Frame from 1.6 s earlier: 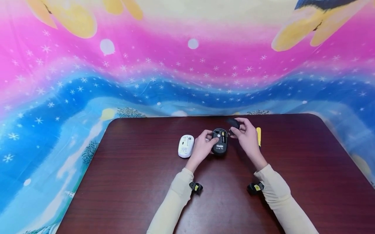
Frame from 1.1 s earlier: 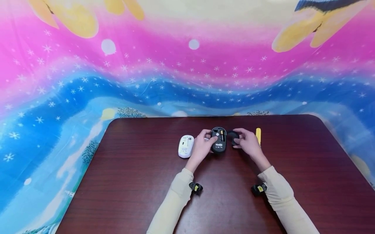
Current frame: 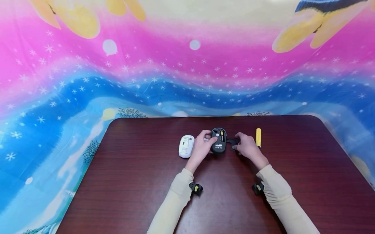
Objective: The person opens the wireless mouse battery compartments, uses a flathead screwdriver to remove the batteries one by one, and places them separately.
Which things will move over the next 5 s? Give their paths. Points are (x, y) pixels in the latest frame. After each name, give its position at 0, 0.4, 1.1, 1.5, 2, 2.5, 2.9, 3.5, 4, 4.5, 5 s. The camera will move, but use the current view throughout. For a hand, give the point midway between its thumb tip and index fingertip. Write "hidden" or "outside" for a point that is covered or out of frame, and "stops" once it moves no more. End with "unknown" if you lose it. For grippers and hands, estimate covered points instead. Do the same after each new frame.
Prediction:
yellow-handled flathead screwdriver: (258, 142) (258, 142) (258, 144) (257, 144) (257, 136) (257, 123) (254, 121) (245, 123) (239, 124) (242, 119) (248, 120)
right hand: (236, 142) (243, 135) (263, 138) (259, 141) (258, 134) (259, 121) (257, 119) (246, 121) (238, 123) (243, 117) (250, 117)

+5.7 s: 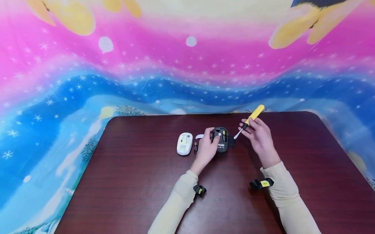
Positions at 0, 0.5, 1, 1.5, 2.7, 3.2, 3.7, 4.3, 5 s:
yellow-handled flathead screwdriver: (250, 121) (255, 122) (258, 126) (261, 134) (264, 141) stops
right hand: (252, 117) (257, 120) (260, 124) (263, 130) (269, 130) (244, 125) (226, 132) (223, 132) (226, 134)

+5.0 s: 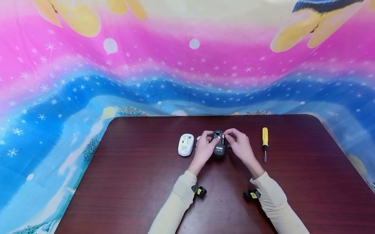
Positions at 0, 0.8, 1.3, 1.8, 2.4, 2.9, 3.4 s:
black and gold battery: (223, 139) (222, 136) (224, 137) (230, 134) (239, 137) (242, 141) (242, 146)
right hand: (227, 135) (225, 132) (226, 132) (233, 128) (241, 130) (244, 134) (243, 139)

